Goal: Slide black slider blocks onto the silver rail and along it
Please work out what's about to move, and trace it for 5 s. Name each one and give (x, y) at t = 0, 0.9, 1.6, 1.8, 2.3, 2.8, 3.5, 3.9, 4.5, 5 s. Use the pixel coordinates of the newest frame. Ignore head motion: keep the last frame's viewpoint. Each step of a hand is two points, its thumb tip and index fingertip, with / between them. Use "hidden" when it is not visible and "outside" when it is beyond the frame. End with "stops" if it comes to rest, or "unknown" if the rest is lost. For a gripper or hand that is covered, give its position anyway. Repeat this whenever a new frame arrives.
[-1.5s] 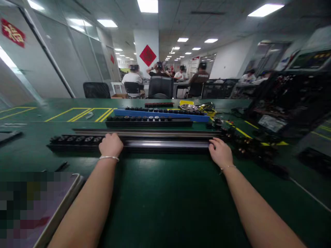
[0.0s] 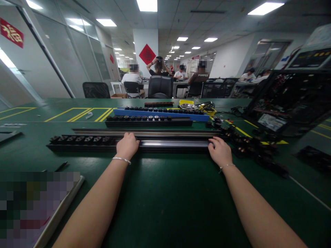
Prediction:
black slider block: hidden (141, 139) (145, 139) (146, 139) (149, 140) (149, 140) (153, 140) (154, 140) (158, 141) (160, 141)
left hand: (138, 140)/(134, 138) (144, 141)/(140, 139) (148, 141)/(145, 138) (149, 142)/(145, 138) (150, 142)/(147, 138) (151, 142)/(148, 138) (153, 144)/(151, 137) (154, 144)/(151, 141) (155, 145)/(154, 141) (157, 146)/(156, 142)

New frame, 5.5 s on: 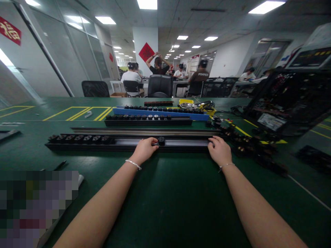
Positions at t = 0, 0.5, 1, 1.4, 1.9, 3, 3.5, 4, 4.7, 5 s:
black slider block: (161, 141) (163, 140) (166, 141) (168, 140) (171, 140) (175, 140) (179, 140) (182, 141) (183, 141) (186, 141)
left hand: (157, 146)/(158, 142) (157, 147)/(159, 143) (159, 150)/(161, 144) (160, 151)/(162, 144) (162, 156)/(163, 142) stops
right hand: (211, 143)/(208, 140) (211, 143)/(208, 140) (176, 145)/(176, 139) (165, 142)/(169, 138) (168, 141)/(170, 140) (173, 141)/(175, 139) (176, 141)/(178, 139) (179, 141)/(181, 140) (179, 141)/(183, 140) (183, 141)/(185, 141)

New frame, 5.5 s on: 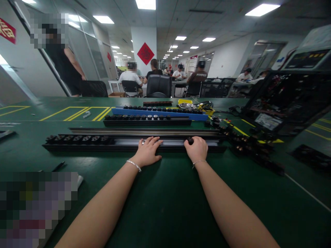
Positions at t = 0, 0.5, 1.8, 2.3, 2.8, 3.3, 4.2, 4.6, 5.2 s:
black slider block: (190, 141) (194, 140) (200, 140) (202, 140) (205, 140) (210, 141) (219, 141) (223, 141) (230, 142)
right hand: (188, 141)/(189, 141) (191, 141)/(194, 142) (197, 140)/(199, 142) (199, 141)/(201, 142) (202, 141)/(204, 142) (206, 141)/(208, 141) (214, 142)/(216, 141) (218, 141)/(220, 140) (224, 142)/(227, 141)

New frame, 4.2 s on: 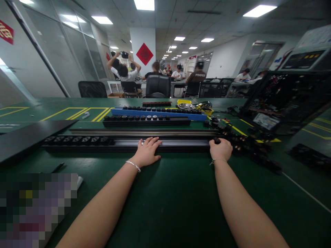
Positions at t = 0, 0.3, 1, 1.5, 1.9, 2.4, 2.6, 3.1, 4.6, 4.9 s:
black slider block: (217, 141) (221, 141) (228, 142) (229, 142) (229, 141) (236, 144) (235, 143) (232, 141) hidden hidden
right hand: (213, 141)/(215, 140) (217, 141)/(218, 140) (223, 141)/(225, 141) (224, 142)/(228, 141) (224, 141)/(227, 141) (230, 143)/(232, 143) (228, 143)/(231, 143) (228, 141)/(232, 138) (204, 141)/(202, 135) (204, 141)/(202, 136)

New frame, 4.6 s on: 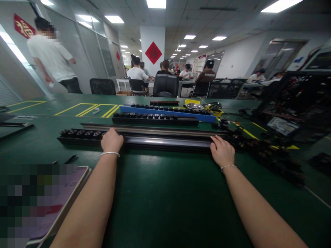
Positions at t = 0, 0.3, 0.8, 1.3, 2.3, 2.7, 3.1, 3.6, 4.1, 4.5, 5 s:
black slider block: hidden hidden hidden hidden hidden hidden (140, 135) (143, 136) (145, 136) (147, 136) (148, 136)
left hand: (120, 136)/(116, 131) (122, 136)/(117, 131) (126, 136)/(122, 131) (129, 136)/(125, 131) (137, 137)/(132, 131) (140, 137)/(135, 131) (143, 137)/(138, 132) (146, 137)/(141, 132) (149, 138)/(144, 132) (151, 138)/(146, 134) (152, 139)/(147, 135)

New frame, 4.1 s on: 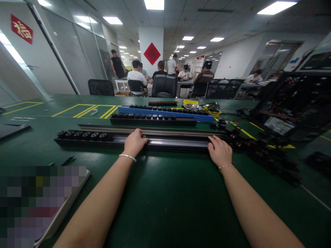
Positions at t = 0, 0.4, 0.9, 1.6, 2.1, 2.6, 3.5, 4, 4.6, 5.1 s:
black slider block: (143, 136) (145, 137) (146, 137) (148, 138) (151, 138) (155, 139) (160, 140) (161, 140) (165, 140) (167, 140)
left hand: (147, 139)/(142, 133) (149, 139)/(144, 135) (150, 139)/(145, 136) (148, 142)/(147, 134) (151, 142)/(150, 135) (155, 142)/(154, 136) (157, 143)/(158, 137) (159, 143)/(157, 141) (161, 145)/(161, 141) (161, 145)/(164, 142)

